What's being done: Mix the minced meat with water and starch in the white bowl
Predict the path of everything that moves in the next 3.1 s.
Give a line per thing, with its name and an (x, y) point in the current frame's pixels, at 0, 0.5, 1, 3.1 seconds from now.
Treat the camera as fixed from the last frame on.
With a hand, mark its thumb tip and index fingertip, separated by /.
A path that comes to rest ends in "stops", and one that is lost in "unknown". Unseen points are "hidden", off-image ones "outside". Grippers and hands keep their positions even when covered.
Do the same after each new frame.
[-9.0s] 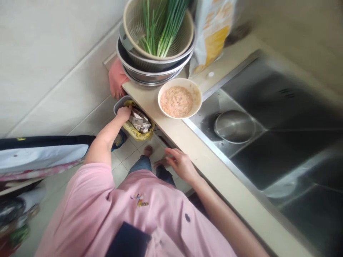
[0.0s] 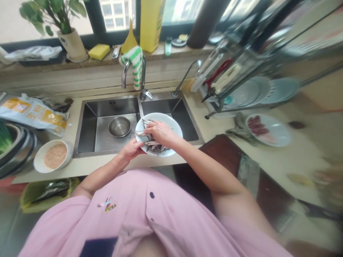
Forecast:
plate of small fish: (159, 134) (156, 134) (161, 135) (168, 132)
right hand: (146, 138)/(145, 138) (157, 131)/(152, 133) (147, 130)/(147, 132) (181, 146)/(181, 145)

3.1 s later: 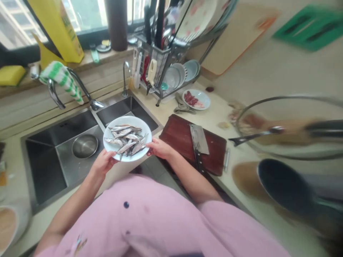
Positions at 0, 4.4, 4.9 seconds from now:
grey dishcloth: (183, 105) (233, 116) (237, 114)
right hand: (142, 147)/(143, 145) (223, 125)/(223, 122) (226, 124)/(225, 121)

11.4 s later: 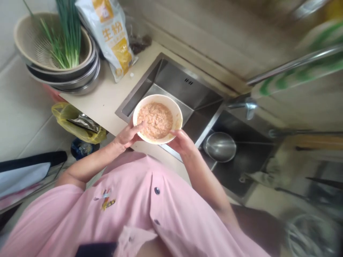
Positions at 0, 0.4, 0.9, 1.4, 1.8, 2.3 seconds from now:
white bowl of minced meat: (158, 119) (162, 123) (169, 124) (169, 122) (166, 119) (166, 118)
left hand: (148, 125)/(148, 113) (151, 110)/(160, 116) (157, 109)/(169, 113) (156, 108)/(166, 111) stops
right hand: (166, 130)/(158, 122) (167, 130)/(161, 130) (166, 127)/(164, 129) (162, 124)/(161, 128) stops

